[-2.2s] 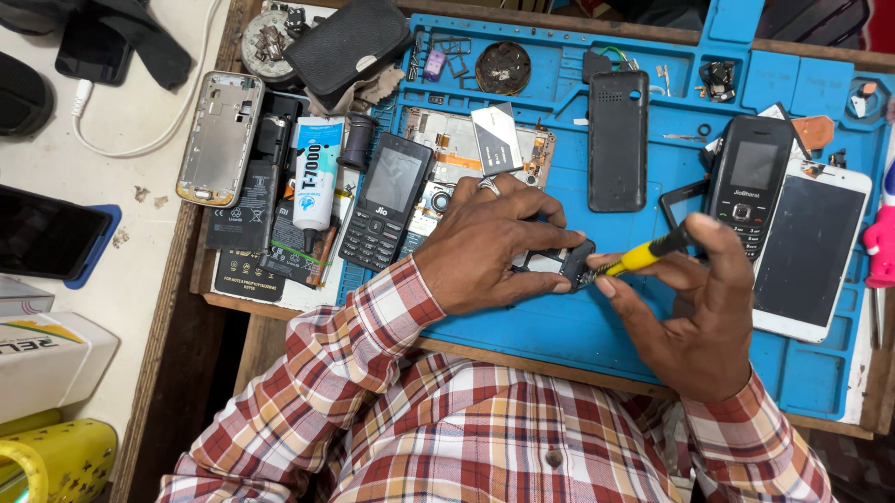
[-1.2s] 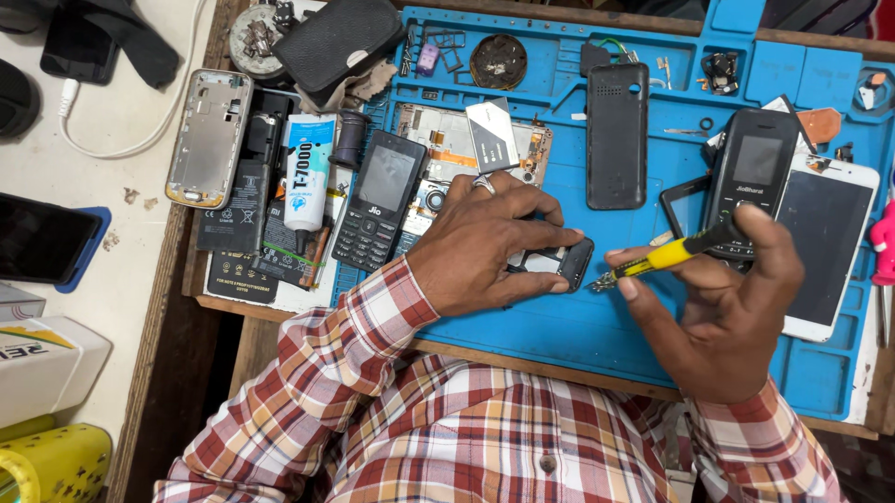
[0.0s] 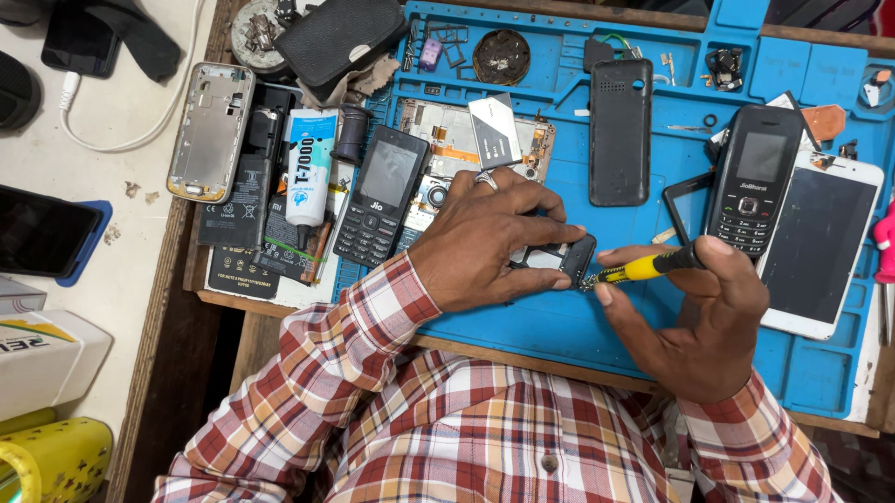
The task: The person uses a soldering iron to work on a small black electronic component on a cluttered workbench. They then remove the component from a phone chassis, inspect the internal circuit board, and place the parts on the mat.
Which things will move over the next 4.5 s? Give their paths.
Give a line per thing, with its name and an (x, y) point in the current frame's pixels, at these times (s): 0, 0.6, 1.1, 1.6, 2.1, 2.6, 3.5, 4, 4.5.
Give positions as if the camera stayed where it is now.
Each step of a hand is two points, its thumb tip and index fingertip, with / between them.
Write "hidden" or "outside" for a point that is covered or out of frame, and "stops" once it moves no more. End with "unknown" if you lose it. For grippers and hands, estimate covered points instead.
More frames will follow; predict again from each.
yellow and black screwdriver: (643, 268) (641, 262) (636, 262) (634, 260) (631, 263) (633, 256) (647, 253) (634, 267) (716, 241)
right hand: (605, 285)/(693, 235) (601, 278)/(694, 219) (602, 283)/(682, 223) (607, 284)/(675, 220) (606, 282)/(683, 224) (607, 282)/(684, 215) (612, 270)/(707, 211) (604, 285)/(685, 234) (671, 256)/(802, 200)

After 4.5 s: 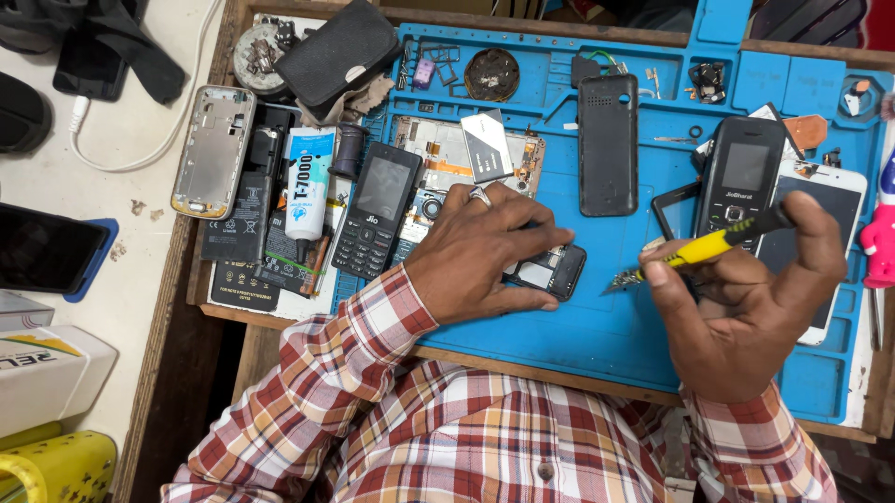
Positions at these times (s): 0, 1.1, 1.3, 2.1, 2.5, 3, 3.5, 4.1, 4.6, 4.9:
yellow and black screwdriver: (702, 249) (632, 244) (628, 242) (631, 252) (625, 249) (671, 246) (672, 250) (692, 239) (652, 258) (649, 261)
small black phone chassis: (536, 267) (556, 268) (556, 268) (550, 270) (547, 271) (532, 259) (531, 262) (529, 270) stops
small black plastic end cap: (568, 272) (593, 251) (592, 250) (587, 258) (585, 262) (563, 252) (562, 256) (558, 269) stops
left hand: (558, 314)/(567, 240) (564, 255)/(593, 198) (561, 249)/(592, 199) (590, 315)/(598, 203) (582, 315)/(595, 215) (552, 293)/(564, 214) (558, 295)/(561, 229) (550, 307)/(562, 247) stops
right hand: (660, 264)/(781, 208) (604, 288)/(606, 252) (605, 284)/(603, 254) (605, 291)/(604, 258) (599, 295)/(601, 258) (652, 267)/(687, 214) (642, 269)/(754, 213) (657, 255)/(774, 192) (621, 279)/(722, 215) (618, 282)/(716, 220)

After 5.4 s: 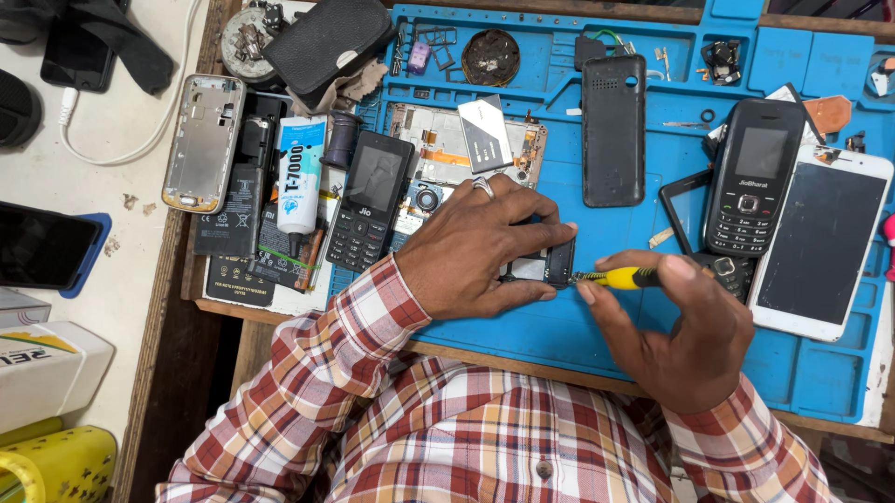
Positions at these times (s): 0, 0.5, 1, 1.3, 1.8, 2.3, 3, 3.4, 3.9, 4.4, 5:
yellow and black screwdriver: (624, 278) (617, 269) (644, 256) (651, 253) (635, 262) (622, 268) (610, 280) (620, 260) (627, 259) (618, 260) (626, 249)
right hand: (592, 284)/(670, 241) (595, 285)/(655, 232) (614, 268)/(713, 213) (618, 268)/(717, 203) (609, 271)/(690, 225) (587, 276)/(667, 235) (582, 297)/(640, 255) (590, 281)/(668, 234) (583, 288)/(671, 224) (591, 287)/(649, 220) (590, 277)/(667, 204)

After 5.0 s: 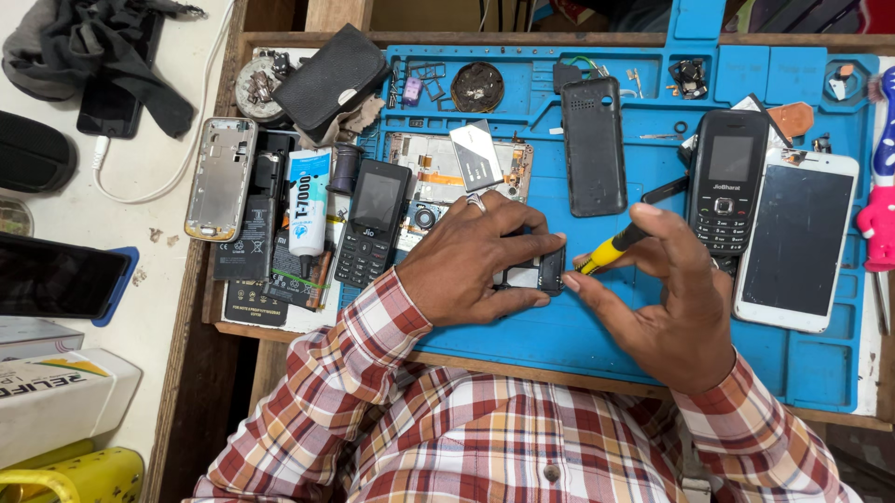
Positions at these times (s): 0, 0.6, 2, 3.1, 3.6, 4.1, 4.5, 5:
yellow and black screwdriver: (606, 253) (609, 252) (595, 270) (606, 255) (606, 257) (604, 267) (661, 235) (619, 250)
right hand: (576, 282)/(637, 208) (576, 280)/(646, 207) (572, 292)/(622, 226) (572, 281)/(642, 212) (574, 280)/(639, 209) (590, 292)/(626, 230) (624, 267)/(716, 178) (596, 288)/(660, 201)

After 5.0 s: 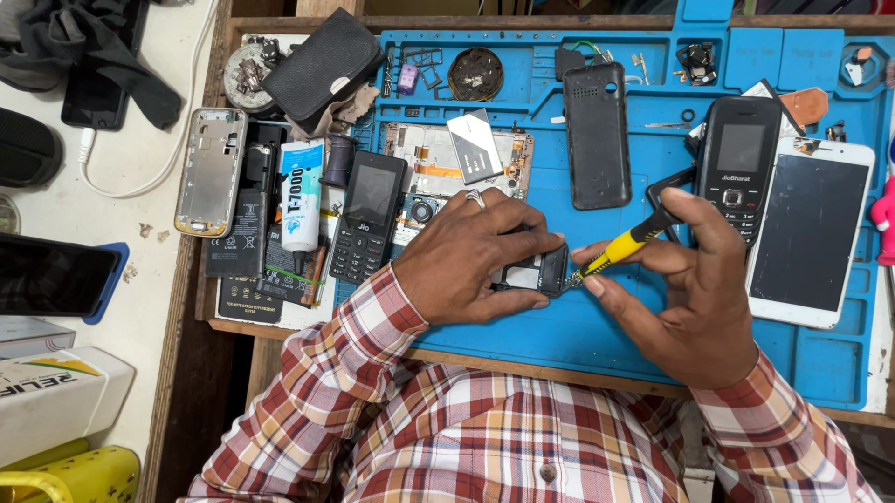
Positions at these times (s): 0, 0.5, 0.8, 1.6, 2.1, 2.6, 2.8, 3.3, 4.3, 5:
yellow and black screwdriver: (624, 246) (622, 250) (604, 272) (600, 276) (601, 269) (607, 265) (609, 261) (599, 266) (610, 250) (684, 222)
right hand: (599, 284)/(666, 195) (596, 280)/(663, 204) (582, 292)/(626, 240) (578, 289)/(627, 248) (565, 288)/(629, 240) (578, 294)/(640, 227) (575, 284)/(643, 222) (574, 291)/(628, 222) (575, 284)/(645, 202) (630, 258)/(742, 166)

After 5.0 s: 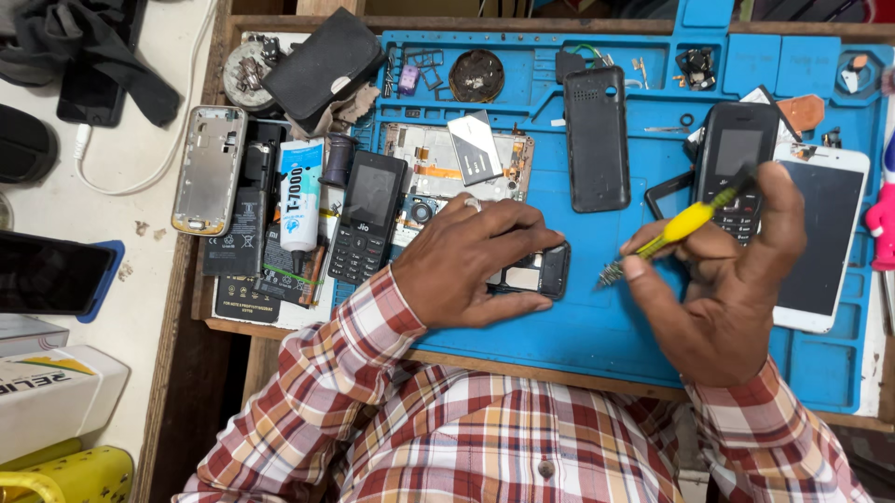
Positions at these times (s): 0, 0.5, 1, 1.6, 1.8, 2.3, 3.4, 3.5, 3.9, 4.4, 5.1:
yellow and black screwdriver: (682, 226) (622, 245) (623, 241) (608, 232) (606, 235) (599, 238) (599, 239) (613, 232) (623, 237) (626, 240) (635, 238)
small black phone chassis: (523, 271) (522, 270) (521, 267) (525, 271) (520, 267) (519, 272) (520, 272) (520, 270) (515, 276) (514, 279) (493, 247)
small black plastic end cap: (554, 270) (561, 262) (562, 258) (564, 265) (560, 257) (558, 263) (557, 264) (557, 262) (555, 262) (555, 271) (584, 277)
left hand: (546, 313)/(556, 242) (555, 326)/(565, 218) (555, 319)/(562, 216) (555, 314)/(566, 221) (552, 307)/(560, 212) (550, 310)/(562, 218) (552, 313)/(560, 221) (552, 311)/(560, 220) (553, 297)/(550, 196) (553, 299)/(539, 186) (534, 284)/(507, 170)
right hand: (630, 262)/(739, 173) (578, 300)/(581, 262) (578, 298)/(581, 263) (584, 285)/(576, 264) (578, 289)/(577, 260) (582, 287)/(573, 266) (579, 290)/(576, 263) (581, 289)/(581, 252) (572, 293)/(585, 245) (578, 287)/(584, 256) (575, 292)/(595, 262)

